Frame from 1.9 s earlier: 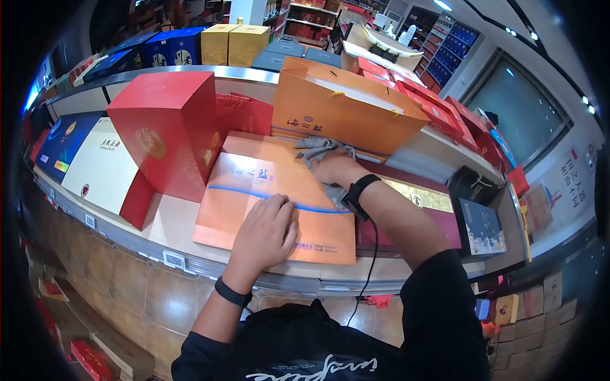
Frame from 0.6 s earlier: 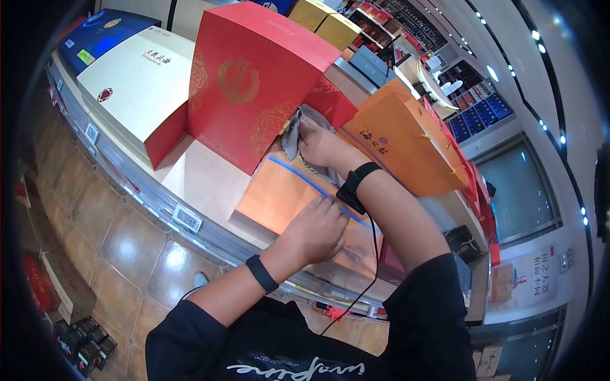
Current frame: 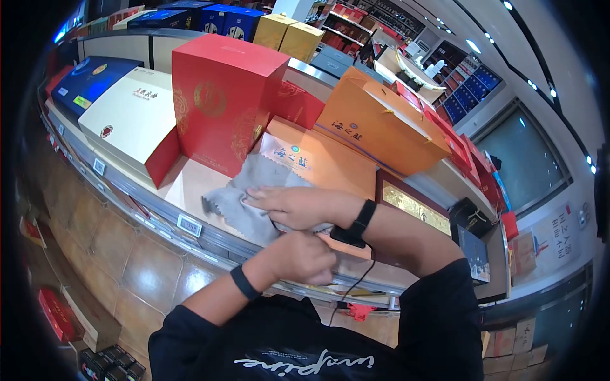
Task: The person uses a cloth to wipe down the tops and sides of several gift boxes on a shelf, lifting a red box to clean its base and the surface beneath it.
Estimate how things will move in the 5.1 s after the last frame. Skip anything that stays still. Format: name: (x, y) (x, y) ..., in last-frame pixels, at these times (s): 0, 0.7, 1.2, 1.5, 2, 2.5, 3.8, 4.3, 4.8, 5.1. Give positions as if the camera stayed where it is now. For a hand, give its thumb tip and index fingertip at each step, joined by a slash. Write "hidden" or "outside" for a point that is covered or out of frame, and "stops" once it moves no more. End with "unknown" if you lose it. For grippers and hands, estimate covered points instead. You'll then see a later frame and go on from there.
grey cloth: (246, 195) (326, 196) (277, 164) (286, 136) (359, 163) (310, 206) (281, 317) (256, 335) (143, 297) (104, 279)
left hand: (321, 267)/(325, 261) (235, 194)/(239, 175) (232, 194)/(241, 173) (235, 195)/(243, 172) (234, 196)/(244, 176) (234, 197)/(246, 180) (257, 328)/(262, 316) (232, 347)/(233, 340) (114, 301)/(117, 299) (88, 285)/(91, 285)
right hand: (270, 214)/(245, 200) (329, 229)/(332, 201) (261, 189)/(267, 166) (271, 148)/(280, 137) (351, 172)/(364, 164) (310, 241)/(318, 216) (308, 324)/(306, 314) (285, 334)/(283, 330) (182, 294)/(183, 295) (117, 282)/(122, 283)

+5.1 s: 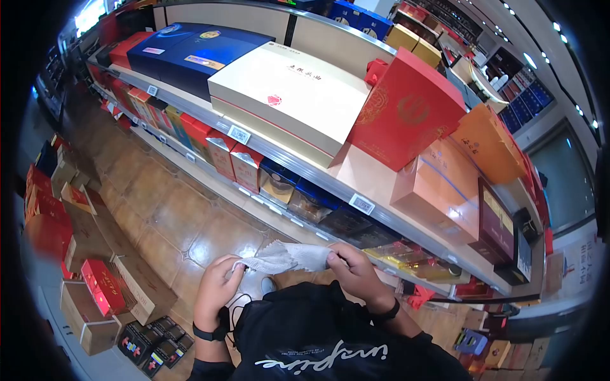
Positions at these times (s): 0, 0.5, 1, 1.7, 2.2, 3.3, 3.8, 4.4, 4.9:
grey cloth: (286, 258) (297, 237) (374, 187) (360, 173) stops
left hand: (243, 266)/(244, 266) (298, 253)/(295, 252) (344, 139)/(346, 132) (344, 119)/(342, 99) unknown
right hand: (328, 258)/(325, 258) (299, 266)/(299, 241) (382, 202)/(388, 182) (353, 189)/(371, 172) stops

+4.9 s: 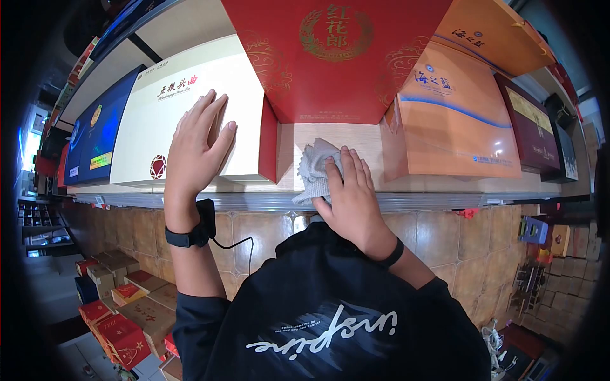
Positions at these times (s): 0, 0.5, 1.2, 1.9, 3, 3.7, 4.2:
grey cloth: (316, 169) (320, 160) (300, 141) (340, 163) (342, 152) (423, 192) (480, 188)
right hand: (317, 197)/(331, 160) (318, 197)/(314, 167) (294, 169)/(298, 133) (338, 188)/(339, 166) (341, 175)/(348, 151) (421, 214)/(422, 202) (487, 200)/(490, 188)

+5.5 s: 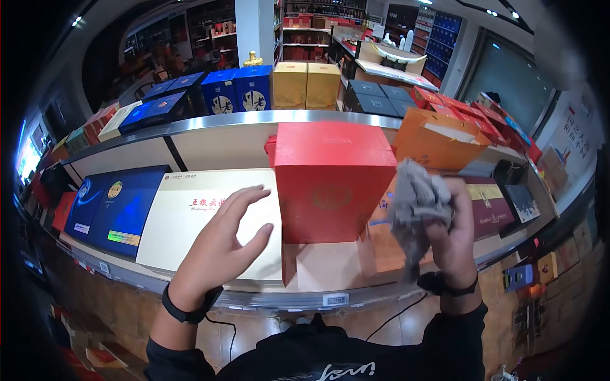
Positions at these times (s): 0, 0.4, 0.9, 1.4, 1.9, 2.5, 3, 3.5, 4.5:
grey cloth: (417, 205) (342, 94) (317, 120) (311, 124) (294, 126) (257, 151) (267, 127) (358, 131) (354, 132)
left hand: (270, 229)/(265, 193) (284, 123)/(277, 107) (272, 121)/(286, 114) (281, 187)/(278, 137) (296, 198)/(277, 138) (294, 195)/(286, 146) (295, 196)/(277, 141) stops
right hand: (422, 219)/(426, 189) (355, 114)/(360, 89) (325, 137)/(334, 113) (313, 140)/(325, 110) (301, 140)/(300, 118) (271, 166)/(269, 138) (273, 139)/(279, 130) (365, 143)/(364, 126) (361, 138)/(358, 127)

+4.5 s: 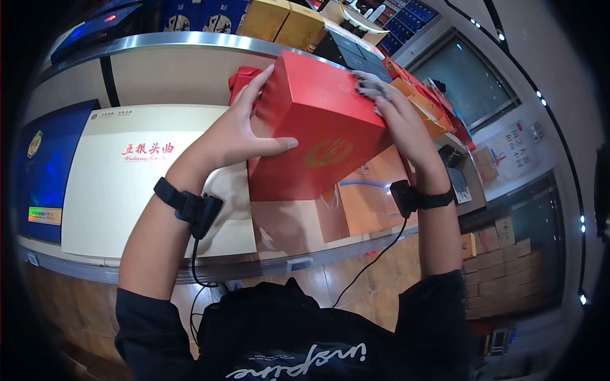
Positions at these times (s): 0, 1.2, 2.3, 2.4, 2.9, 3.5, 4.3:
grey cloth: (368, 87) (350, 177) (368, 89) (357, 79) (290, 56) (368, 90) (315, 59)
tall red gift box with gold emblem: (315, 131) (314, 145) (295, 136) (293, 134) (272, 138) (290, 136) (286, 141)
left hand: (293, 145)/(272, 68) (296, 143)/(266, 73) stops
right hand: (380, 96)/(369, 83) (360, 137)/(338, 137) (374, 77)/(355, 74) (366, 74)/(345, 71) (302, 68)/(294, 52) (370, 98)/(358, 82) (321, 68)/(312, 58)

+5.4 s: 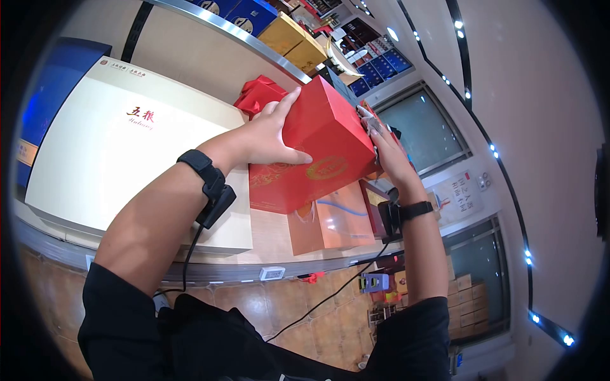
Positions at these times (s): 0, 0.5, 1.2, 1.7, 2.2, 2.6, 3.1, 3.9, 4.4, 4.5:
grey cloth: (370, 126) (329, 81) (370, 128) (331, 87) (300, 79) (287, 78) (320, 97) (322, 93) (268, 123) (265, 124)
tall red gift box with gold emblem: (316, 150) (310, 150) (311, 151) (306, 154) (306, 159) (309, 152) (311, 157) stops
left hand: (306, 163)/(295, 91) (304, 163)/(294, 90) (304, 163)/(293, 91) (307, 163)/(294, 90) (299, 74)/(306, 74) (267, 64)/(272, 60) (316, 108)/(331, 77) (322, 105)/(320, 95) (289, 123)/(281, 128) (287, 126)/(279, 129)
right hand: (374, 128)/(363, 119) (333, 88)/(326, 80) (372, 133)/(362, 122) (338, 91)/(326, 83) (325, 70)/(307, 70) (352, 94)/(344, 93) (344, 97)/(333, 95) stops

